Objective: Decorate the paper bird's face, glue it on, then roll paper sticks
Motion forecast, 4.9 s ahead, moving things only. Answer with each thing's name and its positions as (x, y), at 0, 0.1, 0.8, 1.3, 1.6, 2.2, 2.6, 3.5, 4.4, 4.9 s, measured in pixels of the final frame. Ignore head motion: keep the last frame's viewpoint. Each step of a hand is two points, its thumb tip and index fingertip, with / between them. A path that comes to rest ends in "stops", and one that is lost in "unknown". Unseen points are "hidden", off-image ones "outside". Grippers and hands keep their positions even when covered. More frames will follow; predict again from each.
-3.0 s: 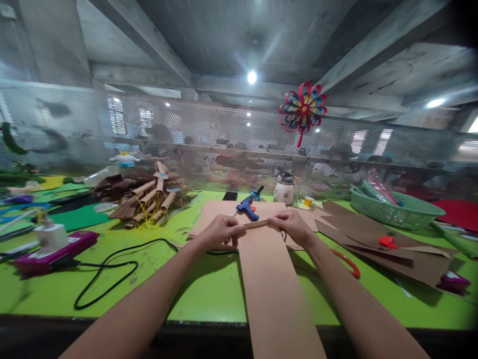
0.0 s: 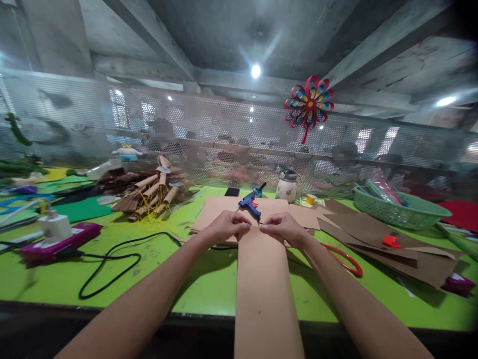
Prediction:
long tan paper strip: (264, 290) (265, 291) (258, 290) (259, 290) (259, 291) (266, 296) (277, 293) (265, 292) (263, 292) (261, 290)
left hand: (251, 228)/(251, 229) (252, 231)/(252, 233) (252, 228)/(253, 229) (251, 227)/(250, 224) (251, 226)/(246, 236) (252, 233)/(251, 241) (254, 236)/(253, 243) (255, 232)/(245, 240) (255, 231)/(251, 239) (252, 227)/(253, 234)
right hand: (262, 229)/(262, 230) (261, 230)/(262, 231) (264, 230)/(258, 225) (263, 227)/(259, 220) (261, 232)/(256, 228) (257, 237)/(251, 233) (259, 235)/(254, 232) (262, 228)/(267, 237) (261, 224)/(264, 234) (261, 222)/(261, 228)

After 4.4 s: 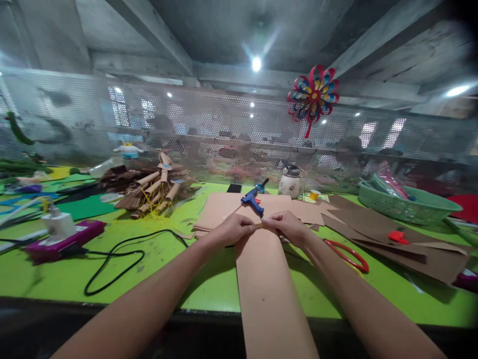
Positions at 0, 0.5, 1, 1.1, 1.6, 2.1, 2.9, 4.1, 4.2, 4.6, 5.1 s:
long tan paper strip: (267, 288) (266, 286) (259, 287) (260, 287) (270, 290) (259, 289) (260, 287) (257, 286) (256, 284) (259, 284) (264, 283)
left hand: (259, 228)/(254, 235) (256, 224)/(257, 230) (256, 226)/(256, 232) (256, 224)/(255, 231) (252, 229)/(245, 239) (252, 219)/(248, 231) (253, 216)/(243, 227) (255, 224)/(253, 231) (256, 226)/(252, 234) (255, 229)/(251, 235) (253, 230)/(246, 239)
right hand: (264, 220)/(268, 230) (265, 218)/(265, 224) (265, 223)/(263, 227) (265, 222)/(264, 227) (266, 226)/(268, 233) (266, 227)/(272, 236) (267, 223)/(267, 229) (263, 228)/(261, 233) stops

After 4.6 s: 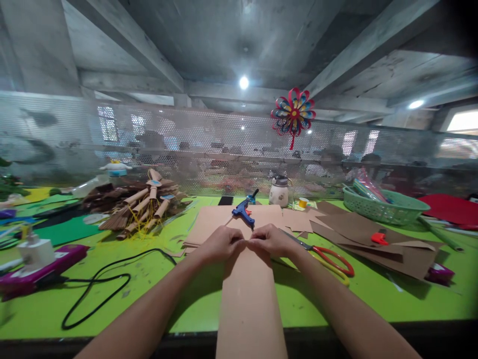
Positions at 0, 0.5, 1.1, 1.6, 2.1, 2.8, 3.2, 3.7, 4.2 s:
long tan paper strip: (250, 298) (255, 297) (252, 295) (234, 296) (232, 292) (233, 292) (262, 303) (249, 301) (249, 300)
left hand: (245, 242)/(241, 248) (243, 243)/(237, 253) (242, 235)/(235, 247) (237, 226)/(229, 236) (236, 222)/(242, 225) unknown
right hand: (249, 243)/(254, 250) (252, 244)/(257, 251) (259, 239)/(266, 246) (257, 238)/(260, 243) (266, 216)/(255, 215) (256, 234)/(254, 237) (253, 240)/(255, 246) (256, 240)/(251, 234) (254, 235)/(252, 233)

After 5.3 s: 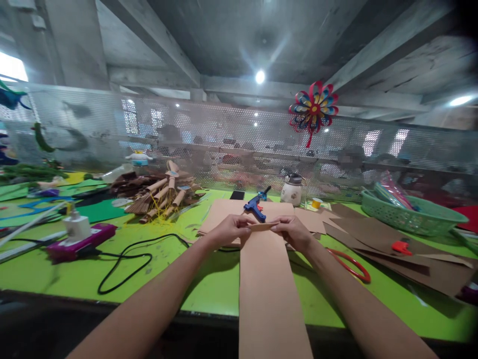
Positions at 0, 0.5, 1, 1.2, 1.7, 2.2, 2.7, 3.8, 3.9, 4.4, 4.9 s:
long tan paper strip: (269, 289) (271, 288) (267, 289) (264, 291) (267, 292) (272, 293) (280, 293) (294, 295) (294, 295) (282, 291) (279, 293)
left hand: (255, 232)/(259, 228) (254, 228)/(258, 224) (251, 229)/(257, 226) (253, 224)/(253, 234) (256, 232)/(251, 240) (254, 233)/(256, 238) (246, 242)/(264, 235) (259, 231)/(257, 240) (260, 230)/(258, 240) (261, 229)/(255, 240) (260, 230)/(254, 240)

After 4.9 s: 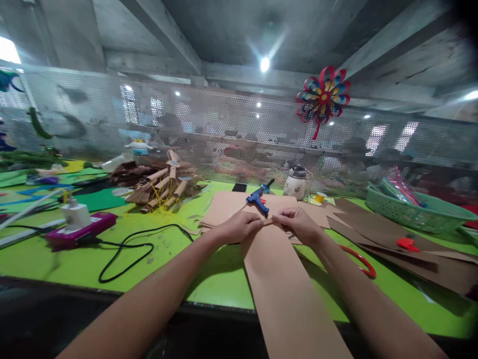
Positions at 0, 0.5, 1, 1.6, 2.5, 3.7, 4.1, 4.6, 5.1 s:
long tan paper strip: (284, 286) (277, 285) (275, 287) (270, 289) (288, 290) (278, 295) (286, 297) (285, 288) (286, 298)
left hand: (265, 222)/(257, 232) (263, 222)/(258, 232) (264, 221)/(257, 232) (264, 223)/(256, 232) (259, 224)/(255, 231) (264, 232)/(255, 239) (267, 236)/(258, 244) (263, 233)/(254, 243) (265, 229)/(256, 238)
right hand: (275, 216)/(279, 226) (274, 216)/(278, 225) (272, 217)/(275, 227) (269, 220)/(267, 229) (276, 217)/(272, 222) (268, 229)/(270, 236) (271, 235)/(275, 243) (273, 229)/(280, 237) (275, 228)/(279, 235)

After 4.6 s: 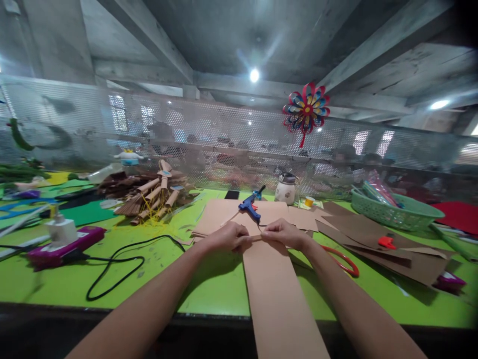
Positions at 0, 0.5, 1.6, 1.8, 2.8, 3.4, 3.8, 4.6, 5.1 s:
long tan paper strip: (276, 293) (276, 303) (257, 309) (249, 308) (248, 301) (251, 302) (256, 298) (257, 293) (260, 295)
left hand: (254, 240)/(246, 250) (255, 237)/(248, 246) (253, 236)/(247, 242) (253, 236)/(251, 240) (251, 223)/(256, 229) (254, 235)/(254, 237) (252, 231)/(252, 229) stops
right hand: (263, 236)/(271, 243) (265, 235)/(270, 242) (260, 238)/(265, 245) (259, 236)/(265, 244) (263, 235)/(262, 240) (261, 237)/(257, 233) (262, 232)/(258, 226) (265, 229)/(260, 222) (266, 229)/(261, 223)

